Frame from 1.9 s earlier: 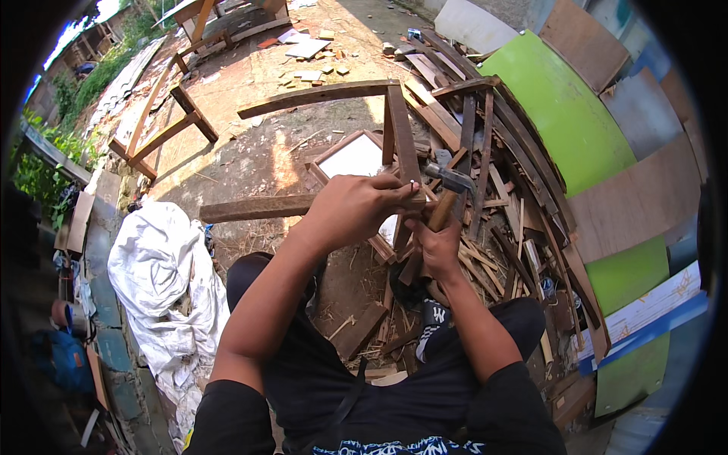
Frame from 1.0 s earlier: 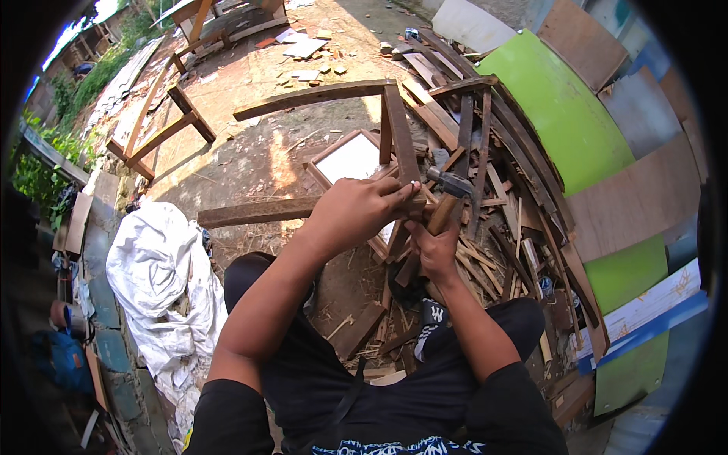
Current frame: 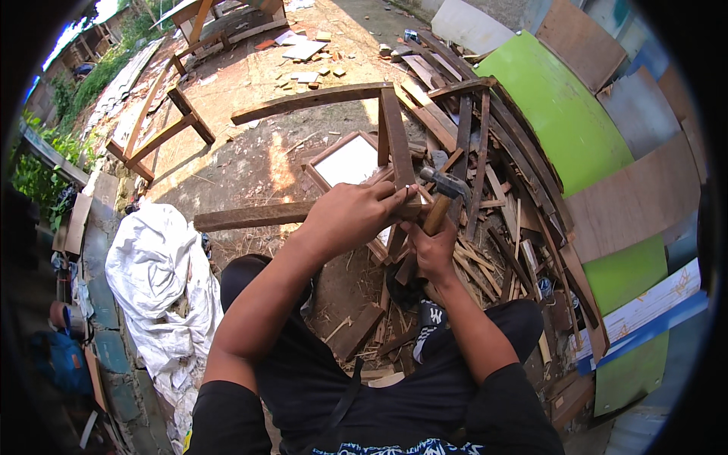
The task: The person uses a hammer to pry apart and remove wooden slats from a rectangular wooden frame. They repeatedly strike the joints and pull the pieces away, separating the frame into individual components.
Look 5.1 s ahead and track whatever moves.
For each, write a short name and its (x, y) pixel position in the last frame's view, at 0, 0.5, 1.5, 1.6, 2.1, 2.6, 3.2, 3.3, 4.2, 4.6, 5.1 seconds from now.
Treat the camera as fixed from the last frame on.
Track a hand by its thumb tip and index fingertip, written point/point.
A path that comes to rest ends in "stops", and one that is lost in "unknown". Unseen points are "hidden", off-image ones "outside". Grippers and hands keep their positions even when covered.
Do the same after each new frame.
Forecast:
claw hammer with wooden handle: (439, 206) (441, 207) (437, 210) (436, 210) (425, 212) (426, 211) (429, 210) (430, 210) (434, 213) stops
left hand: (393, 219)/(416, 187) (393, 216)/(419, 187) (386, 213)/(414, 183) (384, 212)/(412, 179) (376, 208)/(394, 169) (368, 208)/(395, 167) (378, 212)/(400, 166) (380, 211)/(402, 166) (397, 223)/(408, 174) (396, 224)/(408, 176) (405, 225)/(414, 173)

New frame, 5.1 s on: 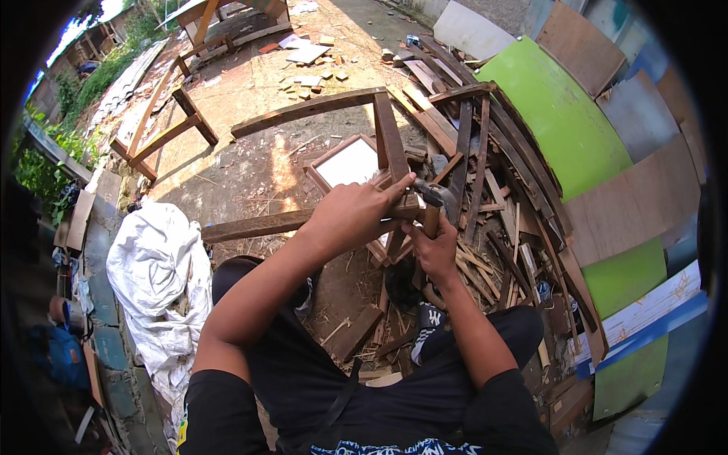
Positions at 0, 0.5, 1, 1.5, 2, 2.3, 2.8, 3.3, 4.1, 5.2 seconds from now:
claw hammer with wooden handle: (431, 216) (428, 214) (431, 215) (463, 202) (446, 175) (446, 169) (456, 150) (419, 179) (425, 184) (425, 182)
left hand: (403, 225)/(412, 174) (400, 224)/(406, 176) (396, 223)/(409, 177) (392, 220)/(409, 174) (402, 220)/(389, 199) (402, 222)/(396, 194) (401, 223)/(407, 183) (402, 220)/(399, 193) (402, 215)/(402, 194) (414, 216)/(405, 198)
right hand: (404, 223)/(408, 212) (403, 223)/(406, 209) (404, 225)/(408, 211) (453, 215)/(449, 199) (460, 189)/(449, 163) (459, 185)/(447, 158) (463, 169)/(453, 140) (410, 194)/(413, 187) (415, 196)/(415, 181) (418, 195)/(422, 180)

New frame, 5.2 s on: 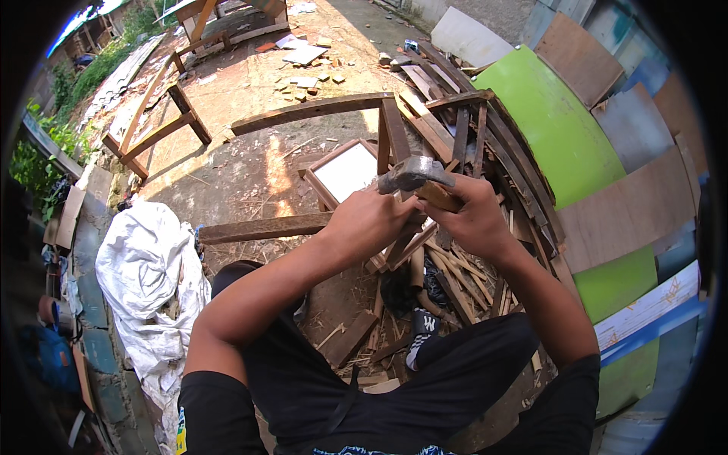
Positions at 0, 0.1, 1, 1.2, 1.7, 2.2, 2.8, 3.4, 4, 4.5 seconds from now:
claw hammer with wooden handle: (432, 191) (442, 181) (475, 159) (454, 185) (465, 171) (490, 153) (461, 170) (450, 182) (492, 144) (450, 184)
left hand: (418, 225)/(409, 206) (418, 226)/(416, 201) (418, 229)/(422, 193) stops
right hand: (425, 204)/(430, 189) (436, 198)/(438, 179) (477, 183)/(472, 156) (467, 199)/(457, 170) (475, 190)/(468, 162) (480, 181)/(476, 146) (473, 185)/(463, 156) (464, 189)/(453, 159) (481, 173)/(475, 147) (472, 179)/(462, 151)

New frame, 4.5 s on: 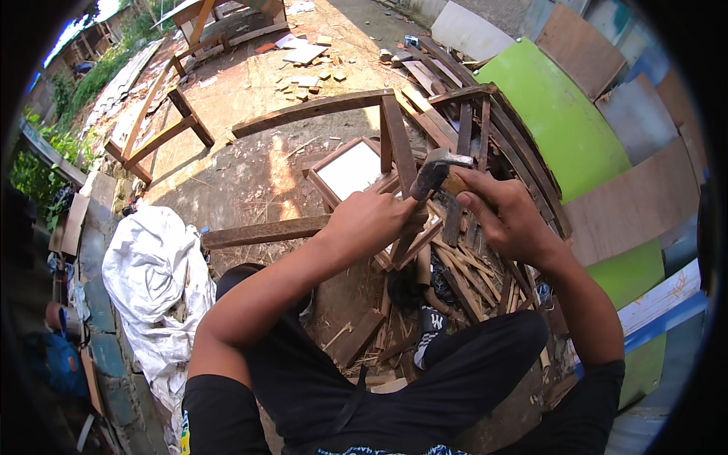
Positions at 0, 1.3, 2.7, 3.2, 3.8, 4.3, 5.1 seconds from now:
claw hammer with wooden handle: (453, 182) (516, 140) (433, 224) (431, 223) (429, 221) (469, 195) (468, 192)
left hand: (419, 228)/(425, 189) (418, 227)/(421, 191) (398, 226)/(421, 188) (403, 224)/(418, 189) (401, 224)/(415, 190) (403, 223)/(416, 191) (407, 222)/(412, 197)
right hand: (475, 176)/(464, 148) (494, 162)/(485, 140) (406, 233)/(412, 229) (404, 234)/(411, 229) (409, 230)/(414, 226) (479, 200)/(461, 184) (477, 193)/(458, 181)

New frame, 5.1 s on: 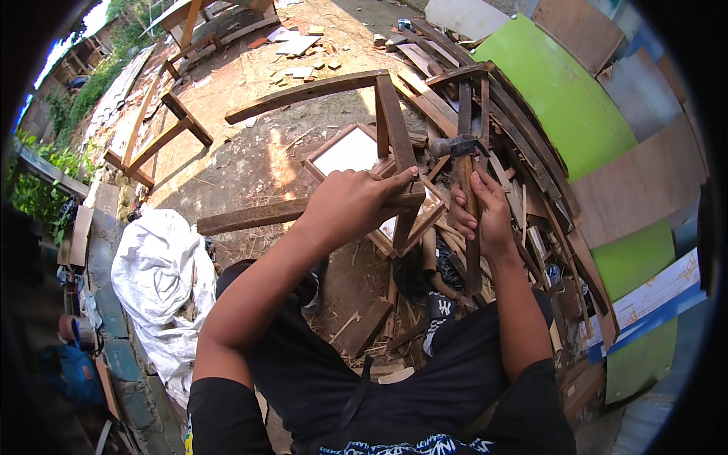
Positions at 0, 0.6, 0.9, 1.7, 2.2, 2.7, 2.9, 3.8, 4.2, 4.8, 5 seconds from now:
claw hammer with wooden handle: (464, 173) (464, 172) (453, 174) (442, 180) (458, 202) (442, 205) stops
left hand: (401, 208)/(405, 181) (404, 215)/(412, 180) (403, 211)/(412, 182) (399, 211)/(405, 185) (388, 210)/(414, 173) (386, 207)/(412, 171) (387, 207)/(410, 171) (390, 210)/(410, 172) (390, 208)/(410, 169) (392, 210)/(411, 171) (397, 211)/(411, 172)
right hand: (474, 174)/(453, 162) (471, 171)/(449, 163) (467, 171)/(446, 160) (460, 173)/(438, 162) (433, 208)/(431, 196) (412, 215)/(414, 207) (410, 215)/(411, 201) (409, 213)/(411, 202) (409, 213)/(412, 202) (410, 213)/(416, 209) (410, 213)/(416, 210)

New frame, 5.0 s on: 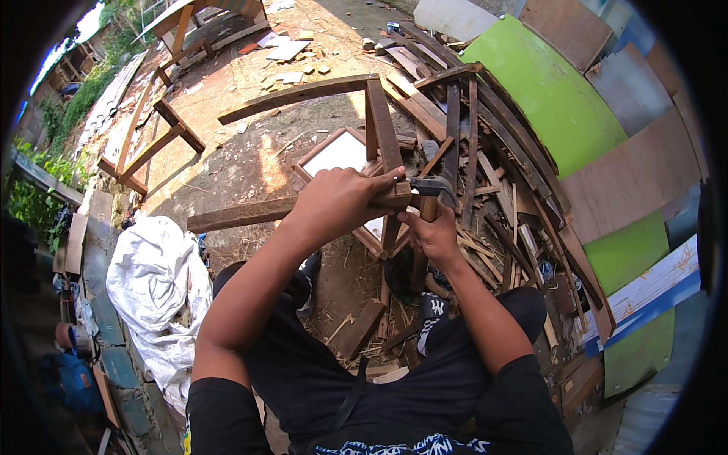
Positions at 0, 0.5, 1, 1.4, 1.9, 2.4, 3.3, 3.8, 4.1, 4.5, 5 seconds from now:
claw hammer with wooden handle: (428, 206) (429, 207) (467, 187) (437, 153) (430, 166) (427, 157) (432, 159) (435, 143) (424, 162) (422, 158) (428, 158)
left hand: (385, 211)/(399, 174) (389, 212)/(399, 175) (392, 212)/(400, 174) (392, 212)/(398, 176) (393, 210)/(388, 188) (394, 216)/(399, 178) stops
right hand: (399, 213)/(405, 211) (400, 213)/(405, 212) (453, 193)/(451, 187) (443, 169)/(436, 148) (440, 172)/(439, 159) (437, 168)/(427, 151) (439, 166)/(429, 148) (442, 154)/(433, 136) (434, 163)/(427, 149) (436, 152)/(429, 132) (437, 159)/(434, 151)

